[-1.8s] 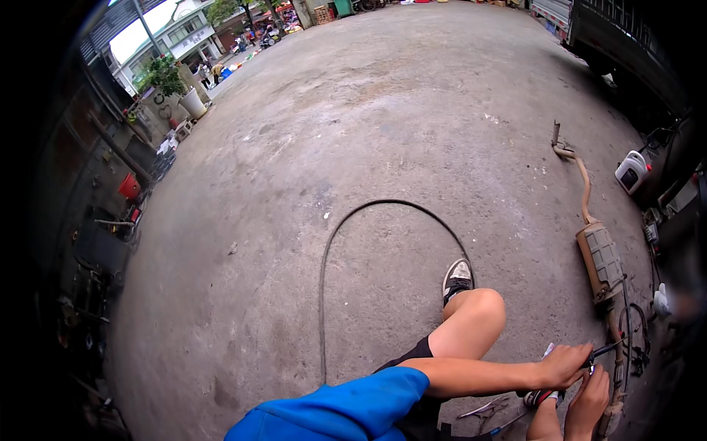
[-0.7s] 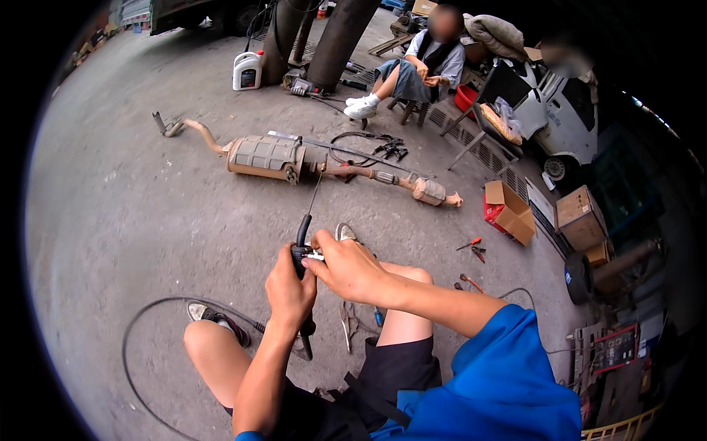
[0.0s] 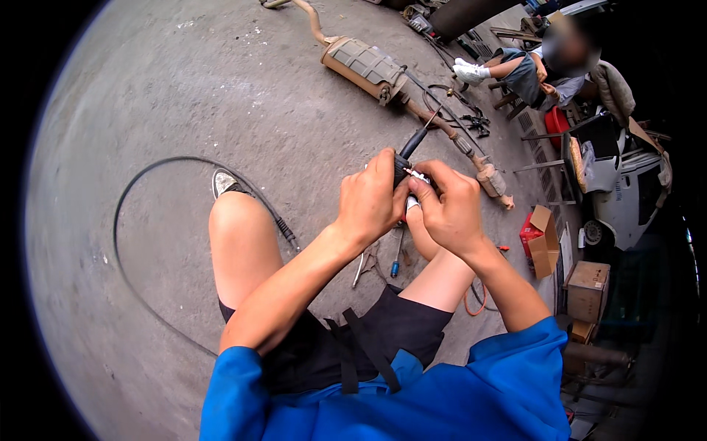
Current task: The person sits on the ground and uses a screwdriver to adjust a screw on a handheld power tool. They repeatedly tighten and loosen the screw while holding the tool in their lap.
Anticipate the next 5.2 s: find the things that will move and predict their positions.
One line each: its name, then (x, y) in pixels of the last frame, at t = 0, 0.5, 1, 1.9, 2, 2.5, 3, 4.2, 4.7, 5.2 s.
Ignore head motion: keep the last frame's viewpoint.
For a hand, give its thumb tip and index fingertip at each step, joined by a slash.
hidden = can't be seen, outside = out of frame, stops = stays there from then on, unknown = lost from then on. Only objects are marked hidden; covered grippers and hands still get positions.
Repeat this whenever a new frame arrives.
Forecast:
black welding torch with cable: (399, 171) (349, 179) (283, 192) (269, 178) (269, 179) (293, 174) (294, 190) (296, 184) (320, 180) (331, 171)
chrome screwdriver bit socket: (419, 176) (456, 169) hidden hidden hidden hidden hidden hidden hidden (364, 173)
left hand: (403, 180)/(393, 154) (367, 138)/(357, 135) (264, 142)/(290, 158) (236, 144)/(271, 153) (236, 144)/(273, 153) (302, 162)/(300, 149) (299, 159)/(296, 158) (314, 181)/(312, 160) (344, 181)/(327, 157) (285, 130)/(343, 142)
right hand: (415, 181)/(419, 174) (462, 176)/(457, 178) (393, 203)/(392, 203) (370, 198)/(375, 201) (370, 200)/(375, 203) (341, 208)/(335, 214) (338, 204)/(341, 203) (334, 212)/(340, 208) (362, 190)/(353, 196) (370, 175)/(357, 179)

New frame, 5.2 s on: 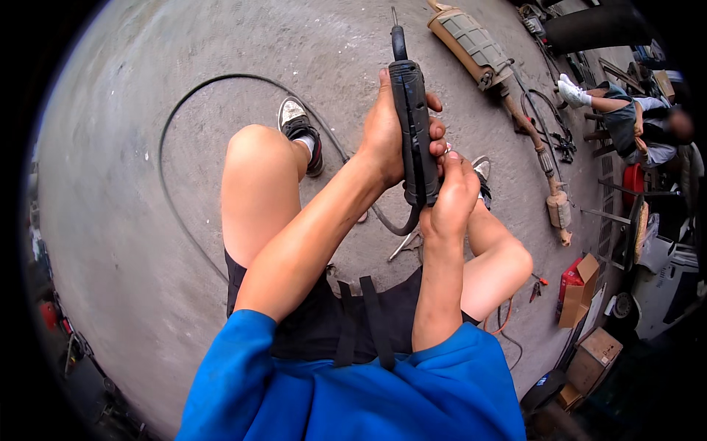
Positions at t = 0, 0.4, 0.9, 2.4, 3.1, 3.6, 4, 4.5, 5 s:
black welding torch with cable: (414, 132) (420, 136) (381, 139) (377, 161) (381, 165) (377, 157) (378, 153) (399, 183) (408, 177)
chrome screwdriver bit socket: (447, 149) (457, 148) (479, 147) (419, 125) (400, 115) (408, 110) (416, 118) (427, 129) (439, 141)
left hand: (376, 70)/(437, 106) (399, 77)/(439, 111) (386, 85)/(414, 124) (354, 104)/(402, 166) (364, 97)/(398, 174) (360, 89)/(408, 179) (373, 107)/(427, 132) (388, 105)/(437, 174) (409, 113)/(430, 171)
right hand: (453, 153)/(438, 152) (457, 156)/(443, 159) (463, 135)/(455, 137) (407, 128)/(411, 103) (402, 121)/(391, 96) (388, 121)/(429, 115) (413, 142)/(424, 105) (412, 124)/(437, 119) (454, 159)/(453, 118)

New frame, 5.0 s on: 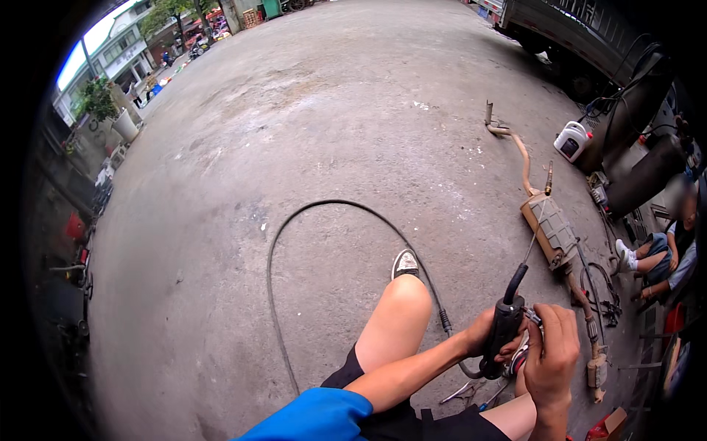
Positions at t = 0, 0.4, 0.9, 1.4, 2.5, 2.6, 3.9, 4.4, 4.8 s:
chrome screwdriver bit socket: (532, 316) (525, 311) (534, 318) (541, 327) (549, 336) (545, 335) (536, 338) stops
left hand: (512, 296)/(516, 332) (512, 294)/(518, 327) (510, 290)/(521, 331) (517, 301)/(529, 330) (520, 298)/(529, 339) stops
right hand: (536, 325)/(541, 307) (537, 311)/(538, 311) (540, 328)/(542, 308) (543, 331)/(547, 320) (547, 343)/(551, 334) (547, 342)/(548, 335) (541, 339)/(542, 340) (536, 346)/(549, 331) (543, 340)/(537, 344)

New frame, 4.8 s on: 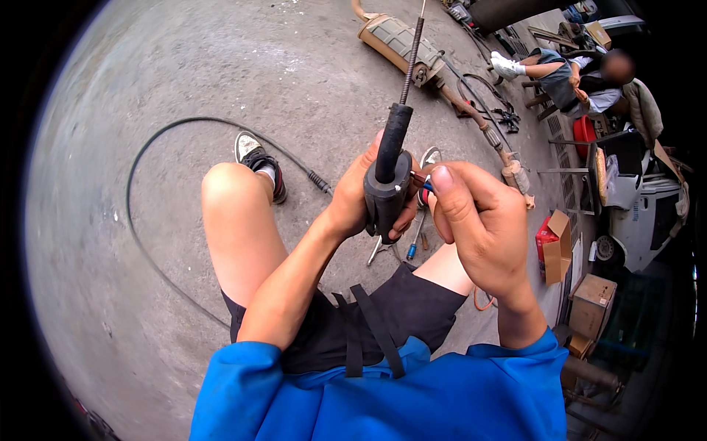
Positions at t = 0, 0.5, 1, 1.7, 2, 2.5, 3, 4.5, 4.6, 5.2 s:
black welding torch with cable: (387, 193) (387, 198) (382, 193) (384, 197) (382, 196) (379, 192) (386, 200) (378, 195) (380, 194) (363, 194)
chrome screwdriver bit socket: (428, 183) (433, 190) (441, 186) (434, 192) (441, 192) (422, 185) (430, 201) (422, 187) (438, 191) (429, 192)
left hand: (371, 130)/(419, 179) (377, 136)/(419, 187) (384, 149)/(410, 183) (388, 152)/(414, 186) (385, 150)/(412, 183) (372, 134)/(412, 177) (371, 143)/(412, 193) (360, 133)/(408, 185) (359, 130)/(409, 183) (349, 139)/(391, 184)
right hand: (433, 178)/(426, 185) (438, 175)/(424, 188) (445, 194)/(451, 180) (443, 198)/(443, 192) (439, 203)/(440, 183) (427, 202)/(430, 188) (437, 195)/(432, 218) (438, 189)/(432, 192) (435, 203)/(439, 176) (427, 202)/(424, 190)

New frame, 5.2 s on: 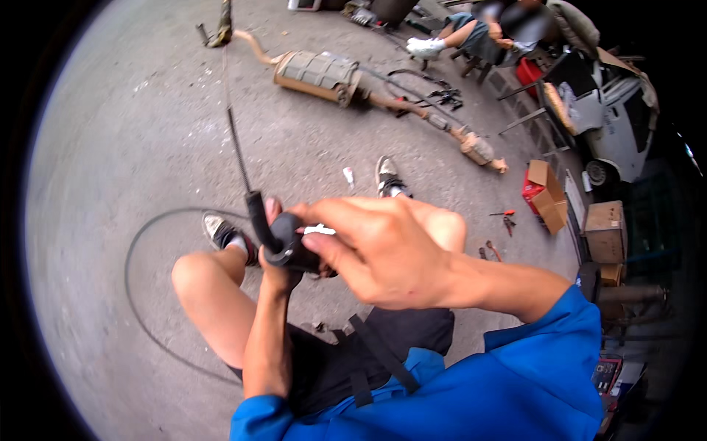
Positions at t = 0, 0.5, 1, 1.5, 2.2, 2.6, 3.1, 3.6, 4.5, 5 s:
black welding torch with cable: (291, 245) (282, 237) (290, 241) (270, 233) (344, 215) (290, 206) (316, 178) (385, 174) (354, 176) (357, 154)
chrome screwdriver bit socket: (317, 230) hidden hidden hidden (370, 181) (331, 201) hidden hidden hidden hidden
left hand: (259, 203)/(313, 225) (250, 194)/(295, 212) (257, 195)/(306, 228) (251, 199)/(287, 217) (313, 161)/(356, 199) (251, 166)/(298, 182) (280, 133)/(297, 134) unknown
right hand: (316, 241)/(314, 230) (302, 239)/(308, 218) (295, 208)/(309, 237) (315, 237)/(301, 203) (383, 151)/(382, 177) (343, 212)/(328, 214) (342, 222)/(321, 227) (389, 190)/(361, 205) (363, 203)/(338, 218) (365, 178)/(341, 197)

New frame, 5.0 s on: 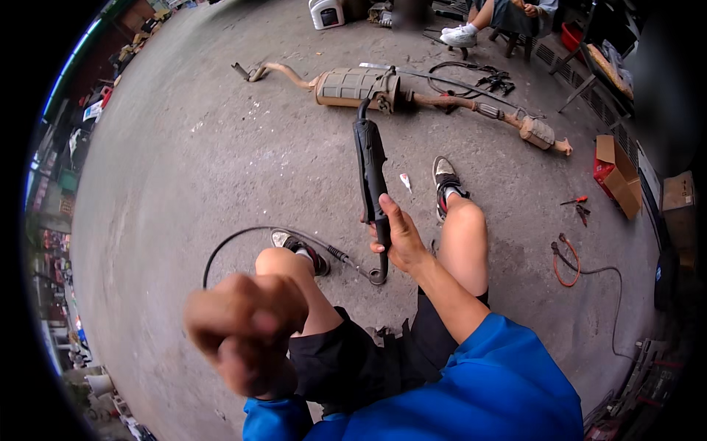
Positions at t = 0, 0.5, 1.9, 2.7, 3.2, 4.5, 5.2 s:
black welding torch with cable: (371, 174) (305, 210) (298, 211) (309, 211) (303, 215) (189, 222) (169, 251)
black ribbed cable sleeve: hidden hidden hidden hidden hidden (317, 253) (294, 228)
left hand: (250, 332)/(257, 317) (262, 192)/(321, 182) (317, 234)/(319, 236) (328, 232)/(327, 232) (311, 247)/(319, 244) (183, 241)/(199, 232) (166, 244)/(178, 239)
right hand: (381, 198)/(365, 218) (338, 212)/(326, 234) (324, 264)/(329, 258) (340, 265)/(338, 257) (306, 220)/(312, 228) (312, 247)/(324, 249) (298, 237)/(293, 227)

